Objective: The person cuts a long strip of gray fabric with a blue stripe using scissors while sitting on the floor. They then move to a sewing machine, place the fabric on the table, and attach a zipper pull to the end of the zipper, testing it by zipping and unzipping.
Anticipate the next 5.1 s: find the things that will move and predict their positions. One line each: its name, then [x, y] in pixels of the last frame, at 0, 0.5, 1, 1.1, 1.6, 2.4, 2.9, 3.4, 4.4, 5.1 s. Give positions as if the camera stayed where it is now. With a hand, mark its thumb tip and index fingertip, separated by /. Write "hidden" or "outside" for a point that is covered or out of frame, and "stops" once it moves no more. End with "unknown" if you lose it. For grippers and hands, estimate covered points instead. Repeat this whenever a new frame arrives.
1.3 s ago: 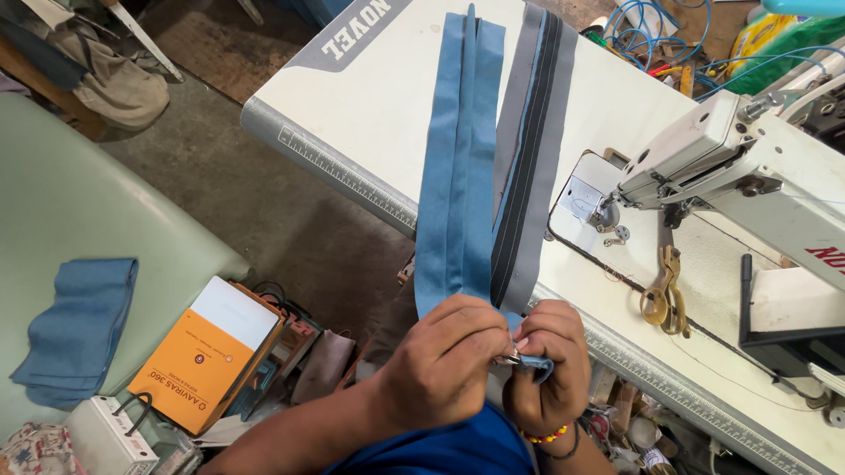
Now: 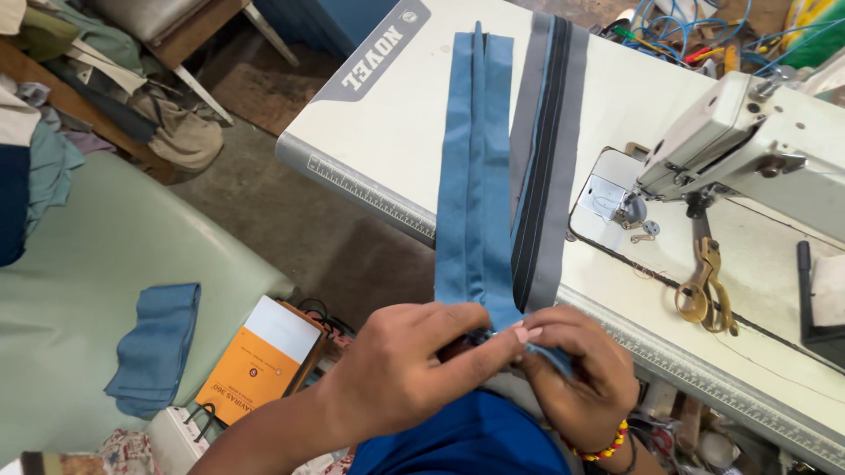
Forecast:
blue fabric zipper strip: [475, 191] [506, 186] [538, 41] [495, 91] [453, 94] [493, 69] [466, 67] [477, 45] [461, 49] [448, 56]
small metal zipper pull: [486, 335] [461, 247] [442, 179] [439, 167] hidden hidden [369, 161] [363, 157] [352, 148] [355, 157]
left hand: [485, 359]/[514, 333] [487, 114]/[512, 109] [425, 107]/[444, 102] [421, 155]/[434, 145] [395, 219]/[403, 212] [351, 169]/[361, 162] [365, 188]/[350, 164] [385, 159]/[372, 129] [382, 166]/[361, 138] [372, 162]/[359, 134]
right hand: [519, 339]/[535, 328] [542, 117]/[579, 114] [597, 93]/[622, 76] [482, 181]/[488, 172] [457, 155]/[461, 141] [501, 83]/[554, 55] [375, 162]/[368, 153] [428, 131]/[421, 117] [370, 144]/[362, 138] [361, 150]/[372, 150]

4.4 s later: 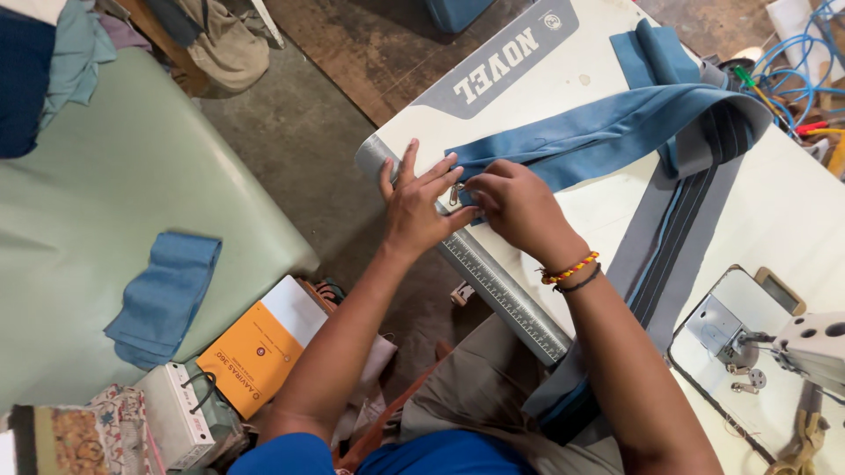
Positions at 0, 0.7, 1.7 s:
blue fabric zipper strip: [631, 125] [609, 125] [609, 130]
right hand: [479, 199]/[471, 189] [458, 189]/[470, 193] [468, 179]/[478, 186]

